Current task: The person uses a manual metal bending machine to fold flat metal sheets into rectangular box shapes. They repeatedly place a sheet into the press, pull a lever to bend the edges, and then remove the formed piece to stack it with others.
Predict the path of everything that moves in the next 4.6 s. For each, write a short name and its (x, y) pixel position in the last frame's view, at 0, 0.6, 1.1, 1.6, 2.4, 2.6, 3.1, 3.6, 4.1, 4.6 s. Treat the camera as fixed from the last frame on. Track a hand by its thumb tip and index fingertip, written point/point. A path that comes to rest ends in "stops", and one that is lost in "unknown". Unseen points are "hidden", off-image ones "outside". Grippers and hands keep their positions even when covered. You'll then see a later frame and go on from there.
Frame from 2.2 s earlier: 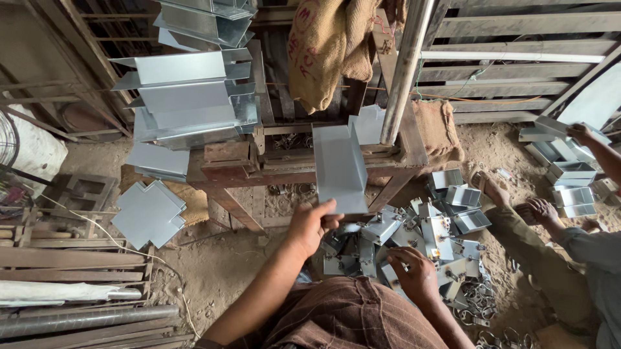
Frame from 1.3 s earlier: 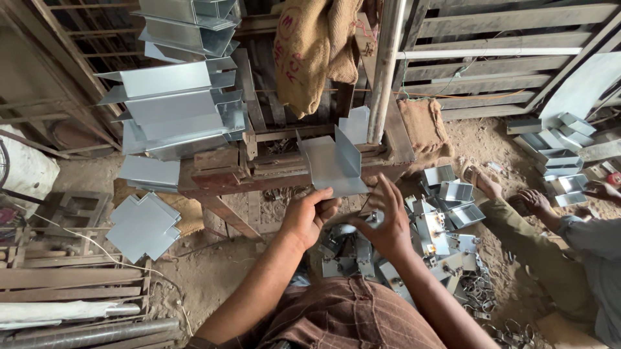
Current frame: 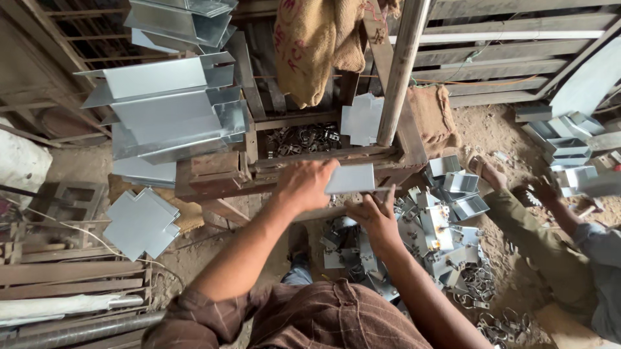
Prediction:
folded metal sheet: (335, 180) (334, 162) (330, 148) (325, 147) (319, 177) (314, 178) (326, 172) (326, 165) (323, 147) (326, 155)
steel pipe lever of the bending machine: (402, 68) (402, 68) (402, 68) (402, 68) (412, 245) (409, 241) (447, 226) (461, 205) (413, 33) (413, 33)
left hand: (320, 189)/(330, 172) (325, 176)/(327, 153) (318, 156)/(321, 130) (325, 148)/(319, 127) (333, 199)/(327, 191) (335, 198)/(329, 193) (353, 186)/(344, 181) (357, 180)/(350, 154) (354, 143)/(343, 120) (348, 165)/(346, 133)
right hand: (368, 200)/(388, 191) (353, 202)/(407, 177) (302, 179)/(322, 131) (318, 183)/(325, 136) (428, 279)/(411, 262) (435, 279)/(413, 267) (484, 226)/(436, 227) (516, 190)/(445, 192) (379, 152)/(401, 130) (378, 166)/(378, 162)

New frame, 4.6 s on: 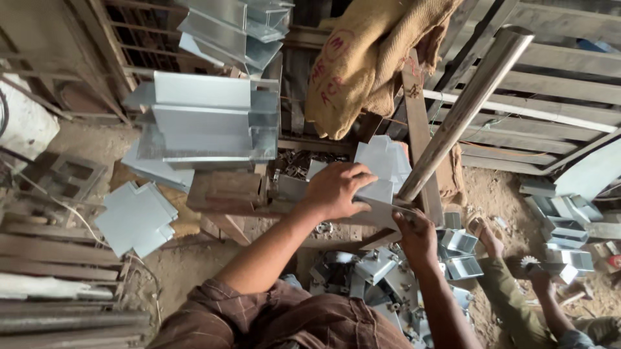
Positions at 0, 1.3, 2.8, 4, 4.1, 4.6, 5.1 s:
folded metal sheet: (344, 194) (366, 197) (328, 280) (330, 280) (328, 282) (323, 282) (313, 278)
left hand: (366, 211)/(370, 180) (311, 294)/(299, 260) (306, 276)/(315, 263) (304, 287)/(314, 272) (305, 288)/(315, 272) (300, 287)/(310, 273) (292, 282)/(299, 276)
right hand: (394, 215)/(393, 210) (370, 250)/(356, 239) outside/(309, 337) outside outside outside outside

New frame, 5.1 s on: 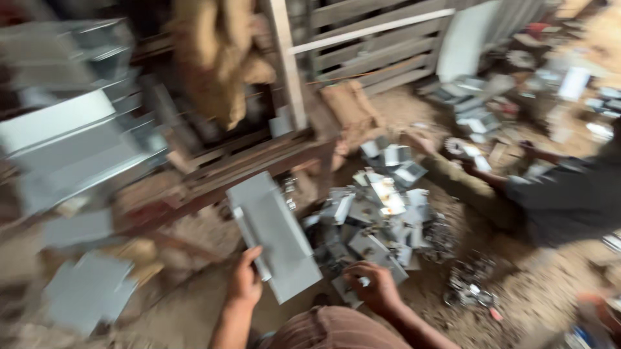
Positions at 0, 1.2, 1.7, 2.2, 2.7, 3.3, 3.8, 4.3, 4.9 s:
folded metal sheet: (273, 237) (276, 234) (268, 235) (267, 237) (267, 241) (265, 243) (293, 233) (281, 245) (282, 248)
left hand: (255, 249)/(261, 243) (254, 249)/(260, 237) (245, 252)/(252, 237) (247, 253)/(250, 237) (246, 258)/(249, 241) (263, 266)/(255, 250) (276, 254)/(282, 245) (270, 265)/(270, 254) (272, 271)/(271, 256)
right hand: (346, 277)/(344, 272) (336, 275)/(316, 264) (335, 282)/(316, 269) (337, 283)/(317, 268) (339, 284)/(320, 269) (337, 275)/(319, 265) (320, 267)/(311, 269) (328, 282)/(317, 286) (328, 288)/(318, 290)

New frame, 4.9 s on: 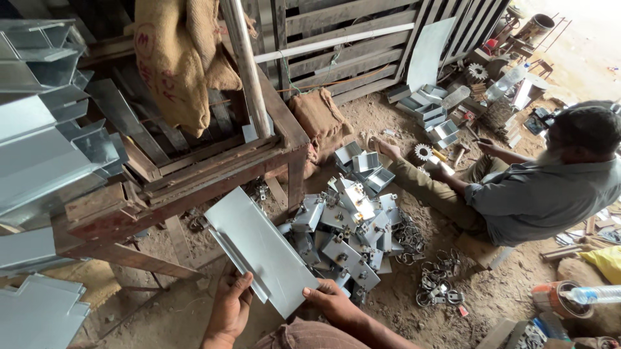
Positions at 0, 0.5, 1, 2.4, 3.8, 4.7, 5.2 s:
folded metal sheet: (259, 251) (261, 252) (267, 249) (289, 238) (252, 232) (206, 248) (147, 296)
left hand: (248, 274)/(248, 260) (249, 271)/(247, 262) (253, 271)/(253, 259) (264, 265)/(262, 245) (252, 234)/(231, 226) (213, 270)/(194, 248) (137, 329)/(110, 289)
right hand: (306, 289)/(296, 292) (306, 289)/(298, 294) (311, 282)/(299, 289) (320, 266)/(311, 272) (293, 270)/(294, 269) (304, 287)/(295, 260) (290, 272)/(285, 256)

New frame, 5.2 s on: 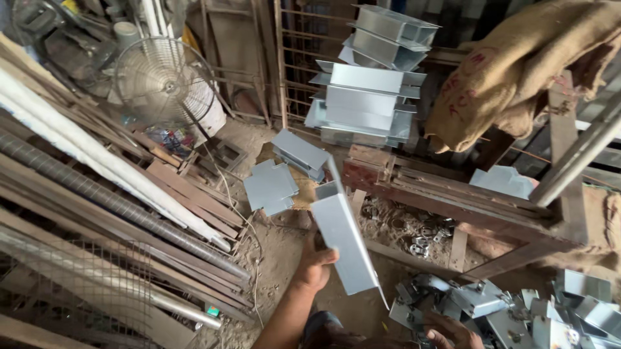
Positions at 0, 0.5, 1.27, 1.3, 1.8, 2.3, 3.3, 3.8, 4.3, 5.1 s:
folded metal sheet: (344, 238) (244, 199) (309, 183) (309, 182) (311, 136) (298, 133) (310, 140) (316, 147) stops
flat cross-shaped metal sheet: (270, 187) (270, 187) (270, 187) (270, 187) (270, 187) (270, 187) (270, 187) (274, 178) (281, 191) (308, 251)
left hand: (337, 255)/(335, 214) (242, 214)/(238, 199) (308, 210)/(316, 191) (309, 209)/(316, 191) (258, 223)/(248, 225) (268, 229)/(264, 233) (268, 233)/(270, 236) (267, 205)/(262, 208) (273, 208)/(270, 210) (299, 261)/(302, 268)
right hand: (426, 328)/(429, 311) (409, 307)/(410, 295) (321, 224)/(336, 193) (316, 219)/(331, 188) (313, 169)/(321, 137) (306, 162)/(308, 131) (319, 169)/(323, 143) (294, 203)/(300, 180) (293, 210)/(304, 188) (318, 232)/(331, 210)

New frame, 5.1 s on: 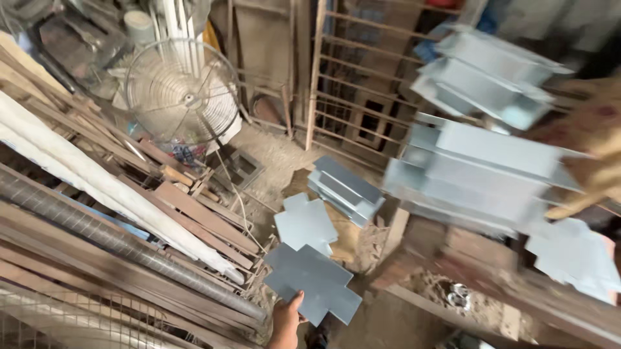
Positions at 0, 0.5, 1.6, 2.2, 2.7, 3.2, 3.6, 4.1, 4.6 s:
flat cross-shaped metal sheet: (311, 283) (358, 265) (499, 267) (494, 274) (486, 263) (501, 271) (501, 266) (505, 261) (526, 260)
left hand: (301, 292)/(304, 297) (359, 291)/(362, 285) (531, 314)/(521, 311) (471, 264)/(482, 274) (478, 263)/(478, 261) (481, 266)/(478, 264) (488, 264)/(484, 262) (499, 263)/(494, 264) (498, 266)/(497, 263)
right hand: (357, 312)/(357, 264) outside/(513, 346) outside/(578, 328) (610, 335)/(587, 320) (602, 289)/(570, 278) outside/(584, 293) (599, 298)/(566, 288) (589, 289)/(569, 288) outside/(605, 268)

